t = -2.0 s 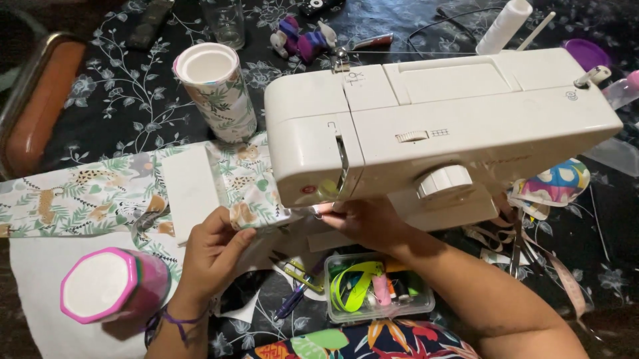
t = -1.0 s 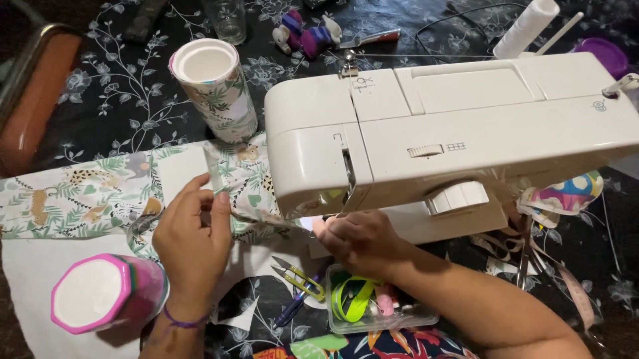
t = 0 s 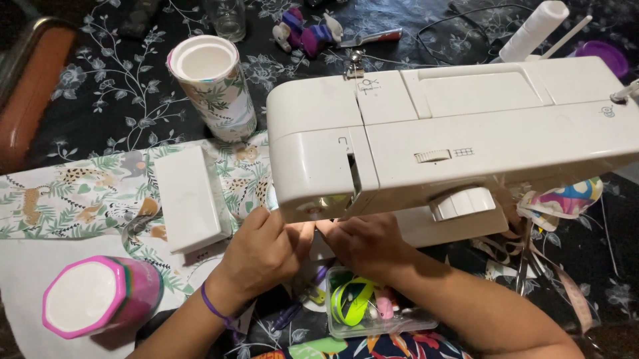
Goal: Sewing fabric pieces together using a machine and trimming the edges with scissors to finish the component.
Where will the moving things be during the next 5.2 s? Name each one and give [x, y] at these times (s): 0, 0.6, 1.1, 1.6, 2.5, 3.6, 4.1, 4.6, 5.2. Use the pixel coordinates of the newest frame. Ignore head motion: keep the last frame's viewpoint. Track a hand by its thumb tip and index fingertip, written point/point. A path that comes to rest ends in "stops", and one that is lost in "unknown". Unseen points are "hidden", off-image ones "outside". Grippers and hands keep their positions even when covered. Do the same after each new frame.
left hand: [308, 230]/[305, 228] [312, 231]/[290, 254] [323, 224]/[319, 231] [318, 223]/[323, 221] [311, 225]/[315, 233] [301, 225]/[302, 226] [318, 234]/[320, 231] [327, 228]/[328, 225] [324, 228]/[313, 234]
right hand: [335, 226]/[343, 246] [337, 217]/[353, 240] [343, 217]/[358, 241] [347, 221]/[358, 246] [346, 219]/[359, 242] [335, 223]/[355, 236] [485, 234]/[495, 234] [461, 230]/[476, 233] [461, 239]/[482, 232]

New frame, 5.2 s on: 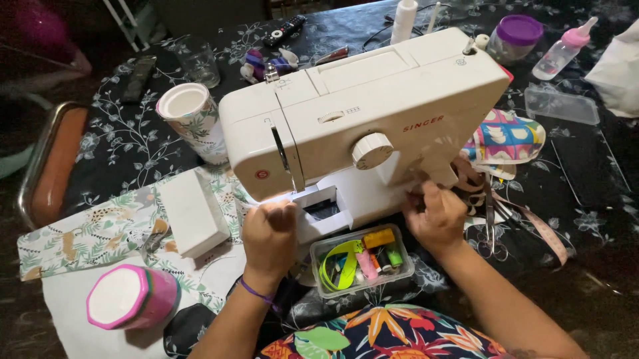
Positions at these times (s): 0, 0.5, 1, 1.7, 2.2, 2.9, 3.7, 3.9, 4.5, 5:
small sewn leaf-print fabric pouch with white lining: [230, 201] [230, 201] [230, 201] [230, 201] [230, 201] [182, 203] [220, 227] [251, 262] [290, 291] [293, 295]
left hand: [292, 206]/[286, 215] [282, 201]/[273, 198] [277, 202]/[273, 205] [278, 200]/[267, 204] [236, 283]/[237, 286] [208, 225]/[210, 233] [196, 209]/[195, 201] [214, 249]/[208, 248] [241, 284]/[245, 290] [242, 292]/[239, 293]
right hand: [408, 194]/[421, 183] [338, 177]/[338, 180] [344, 182]/[341, 182] [485, 56]/[468, 58] [499, 31]/[485, 51] [279, 235]/[265, 225] [273, 258]/[259, 244] [271, 309]/[262, 280] [302, 337]/[298, 322] [311, 334]/[313, 305]

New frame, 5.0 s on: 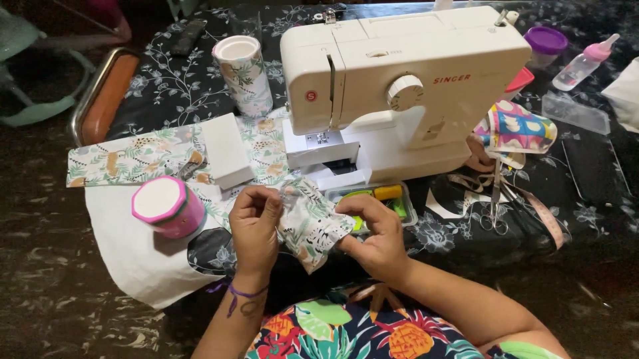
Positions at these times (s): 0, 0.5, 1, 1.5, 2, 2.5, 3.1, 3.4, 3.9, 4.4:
small sewn leaf-print fabric pouch with white lining: [310, 223] [322, 202] [318, 194] [317, 194] [326, 215] [329, 246] [331, 265] [333, 266] stops
left hand: [277, 191]/[273, 195] [313, 210]/[308, 200] [288, 198]/[293, 193] [285, 210]/[287, 210] [322, 238]/[309, 236] [308, 265]/[288, 275] [306, 272]/[288, 274] [311, 273]/[290, 271] [313, 272]/[294, 274] [313, 273]/[298, 272]
right hand: [332, 232]/[337, 209] [339, 201]/[345, 197] [352, 202]/[348, 175] [358, 214]/[343, 178] [347, 218]/[347, 199] [361, 274]/[371, 264] [363, 293]/[364, 286] [365, 280]/[365, 283] [370, 289]/[378, 293] [369, 291]/[378, 288]

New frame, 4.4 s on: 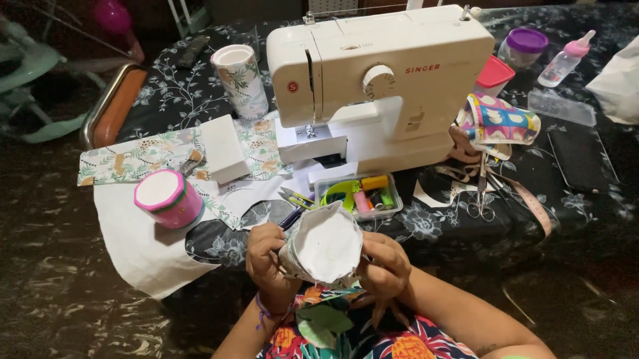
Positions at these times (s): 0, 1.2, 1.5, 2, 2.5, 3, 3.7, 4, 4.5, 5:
small sewn leaf-print fabric pouch with white lining: [323, 246] [328, 231] [328, 232] [325, 246] [337, 260] [333, 256] [340, 261] [346, 228] [344, 228] [338, 239]
left hand: [296, 246]/[283, 247] [302, 239]/[306, 230] [323, 256]/[332, 247] [313, 237]/[321, 240] [345, 257]/[351, 253] [313, 226]/[325, 249] [345, 238]/[346, 255] [331, 209]/[342, 216] [327, 223]/[334, 221] [296, 232]/[321, 220]
right hand: [352, 267]/[362, 264] [348, 241]/[357, 236] [339, 230]/[352, 228] [334, 242]/[329, 223] [356, 245]/[349, 260] [344, 228]/[338, 244] [357, 270]/[336, 265] [371, 217]/[342, 207] [363, 233]/[340, 210] [373, 233]/[355, 205]

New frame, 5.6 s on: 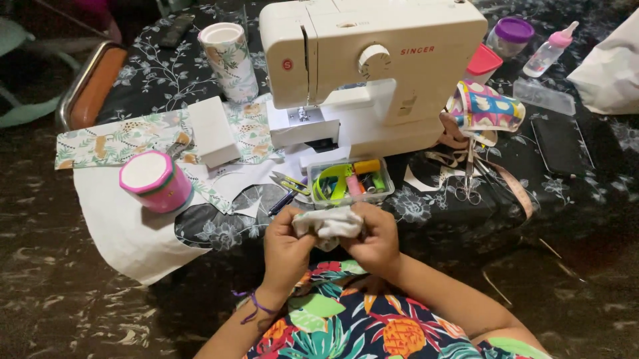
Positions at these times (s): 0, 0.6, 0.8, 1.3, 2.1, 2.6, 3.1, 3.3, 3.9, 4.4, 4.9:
small sewn leaf-print fabric pouch with white lining: [327, 225] [329, 242] [349, 233] [319, 220] [325, 232] [326, 241] [335, 252] [334, 245] [321, 249] [293, 234] [272, 218]
yellow-green thread snips: [292, 184] [292, 184] [292, 184] [292, 184] [292, 184] [292, 184] [292, 184] [292, 184] [292, 184] [282, 178] [293, 169]
left hand: [314, 235]/[304, 235] [326, 252]/[308, 248] [319, 250]/[316, 261] [307, 224]/[292, 220] [293, 222]/[307, 221] [299, 213]/[312, 215] [327, 282]/[326, 267] [338, 267]/[323, 265] [318, 259]/[313, 271] [302, 251]/[305, 245] [283, 225]/[289, 219]
right hand: [332, 231]/[341, 231] [369, 241]/[372, 254] [361, 238]/[381, 236] [336, 243]/[344, 235] [339, 232]/[333, 221] [349, 245]/[337, 249] [350, 233]/[349, 256] [340, 217]/[349, 248] [323, 219]/[326, 232] [295, 196]/[298, 185] [292, 181]/[296, 181]

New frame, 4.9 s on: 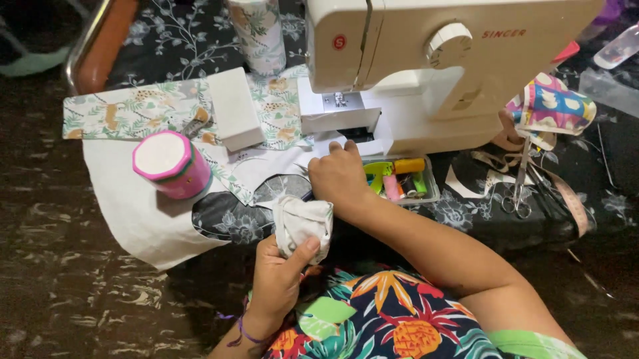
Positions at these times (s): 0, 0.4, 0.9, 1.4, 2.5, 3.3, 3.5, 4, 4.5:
small sewn leaf-print fabric pouch with white lining: [303, 227] [276, 208] [295, 208] [297, 208] [305, 206] [306, 207] [312, 208] [322, 213] [335, 216]
yellow-green thread snips: [328, 169] [344, 164] [342, 229] [343, 224] [352, 228] [351, 227] [354, 225] [388, 220] [394, 211]
left hand: [315, 238]/[322, 230] [296, 216]/[296, 202] [322, 219]/[328, 225] [328, 219]/[322, 209] [336, 220]/[329, 208] [337, 219]/[326, 205] [343, 222]/[334, 212] [354, 230]/[352, 217] [351, 226]/[354, 208]
right hand: [321, 176]/[324, 175] [341, 185]/[337, 168] [348, 223]/[347, 252] [351, 221]/[349, 251] [358, 223]/[357, 254] [358, 223]/[357, 254] [361, 220]/[360, 250] [363, 221]/[360, 223] [371, 219]/[368, 223]

